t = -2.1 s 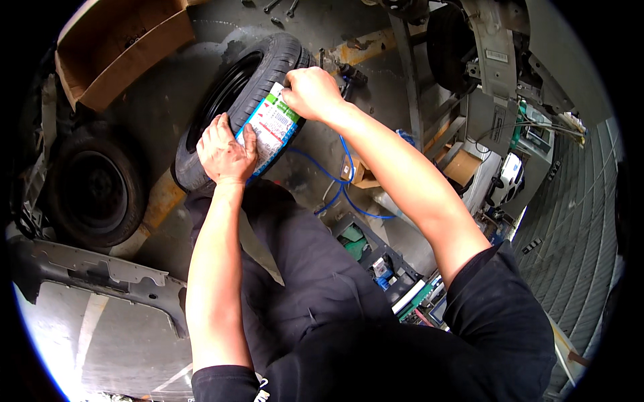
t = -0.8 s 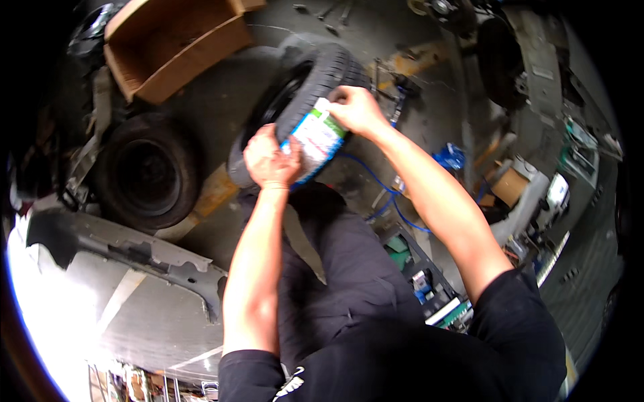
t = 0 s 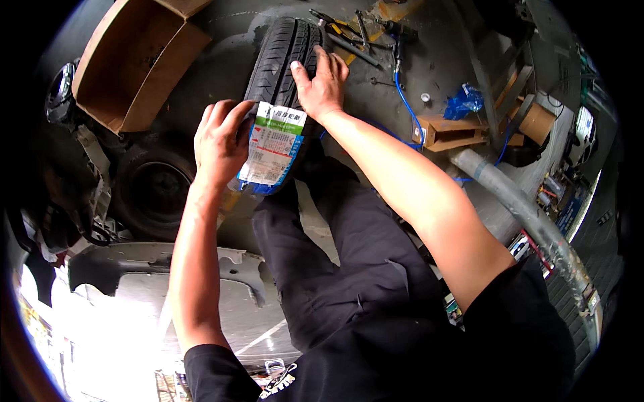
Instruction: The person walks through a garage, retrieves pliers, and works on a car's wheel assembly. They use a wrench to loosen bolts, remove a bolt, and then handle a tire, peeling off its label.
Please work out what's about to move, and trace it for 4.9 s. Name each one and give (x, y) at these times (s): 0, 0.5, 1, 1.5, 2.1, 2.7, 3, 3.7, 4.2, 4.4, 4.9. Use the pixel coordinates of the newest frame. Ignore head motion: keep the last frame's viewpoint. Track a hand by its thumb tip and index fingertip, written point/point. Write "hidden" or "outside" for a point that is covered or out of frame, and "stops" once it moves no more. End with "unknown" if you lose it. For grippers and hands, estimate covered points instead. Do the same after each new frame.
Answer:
white, green and blue tire label: (272, 147) (282, 148) (278, 149) (279, 150) (277, 150) (278, 149) (279, 150) (281, 151) (291, 159) stops
left hand: (249, 122)/(251, 104) (271, 119)/(277, 105) (266, 111)/(267, 101) (259, 121)/(259, 108) (258, 126)/(262, 104) (258, 115)/(254, 107) (255, 120)/(250, 110) (258, 118)/(254, 111) (268, 157)/(268, 144) (268, 166)/(269, 156) (271, 143)/(278, 135)
right hand: (293, 65)/(318, 47) (290, 66)/(313, 47) (289, 63)/(312, 43) (272, 63)/(295, 39) (273, 64)/(295, 40) (274, 62)/(295, 38) (272, 64)/(293, 39) (274, 58)/(295, 35) (277, 53)/(297, 30) stops

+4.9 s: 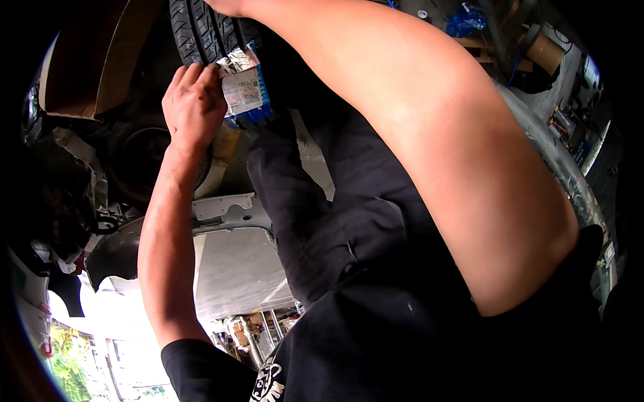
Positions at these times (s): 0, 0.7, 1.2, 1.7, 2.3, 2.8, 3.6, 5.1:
new black tire on steel rim: (216, 35) (222, 46) (226, 43) (242, 38) (230, 42) (219, 46) (218, 46) (237, 44)
white, green and blue tire label: (241, 84) (242, 113) (278, 181) (235, 176) (286, 124) (298, 118) (284, 133) hidden
left hand: (213, 74)/(217, 63) (237, 160)/(243, 134) (282, 229)/(286, 214) (220, 178)/(215, 167) (247, 80)/(252, 90) (247, 88)/(247, 95) (237, 111)/(243, 118) (230, 107)/(225, 98)

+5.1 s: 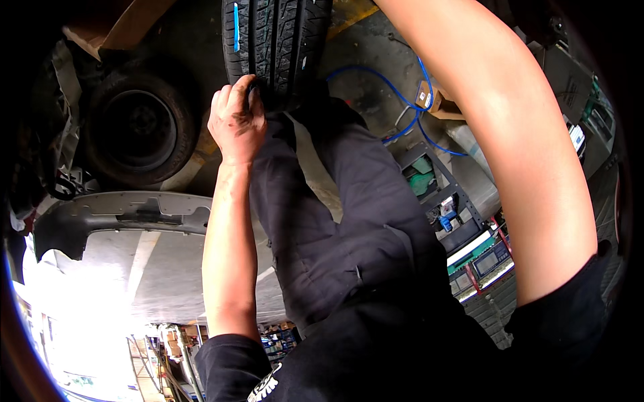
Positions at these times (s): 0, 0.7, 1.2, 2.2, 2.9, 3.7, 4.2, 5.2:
new black tire on steel rim: (276, 30) (275, 31) (273, 31) (268, 27) (268, 25) (263, 22) (262, 23) (269, 11)
white, green and blue tire label: hidden (197, 121) (196, 110) hidden (254, 100) (253, 96) (249, 103) (239, 104)
left hand: (251, 90)/(250, 78) (252, 88)/(253, 79) (247, 90)/(251, 74) (242, 155)/(239, 147) (241, 51)/(219, 53) (224, 42)/(221, 47) (227, 51)/(221, 55) (180, 91)/(178, 82)

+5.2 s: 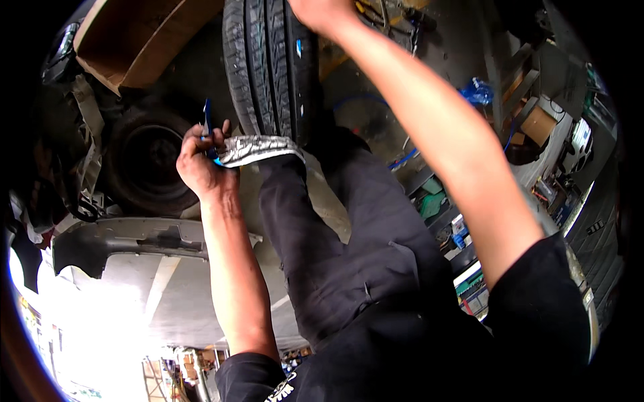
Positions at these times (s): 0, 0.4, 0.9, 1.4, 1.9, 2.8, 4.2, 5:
new black tire on steel rim: (272, 62) (281, 54) (309, 55) (305, 40) (294, 36) (270, 61) (331, 16) outside
white, green and blue tire label: (252, 150) (267, 116) (307, 59) (306, 50) (298, 43) (219, 165) hidden hidden
left hand: (201, 138)/(198, 130) (224, 114)/(240, 116) (244, 109)/(252, 107) (280, 71)/(277, 68) (261, 60)/(251, 52) (215, 166)/(212, 163) (354, 49)/(341, 0) outside
right hand: outside (271, 171)/(290, 108) (308, 62)/(312, 51) (304, 47)/(306, 40) (290, 37)/(291, 33) (296, 35)/(302, 14) (374, 11)/(393, 18) (387, 40)/(391, 42)

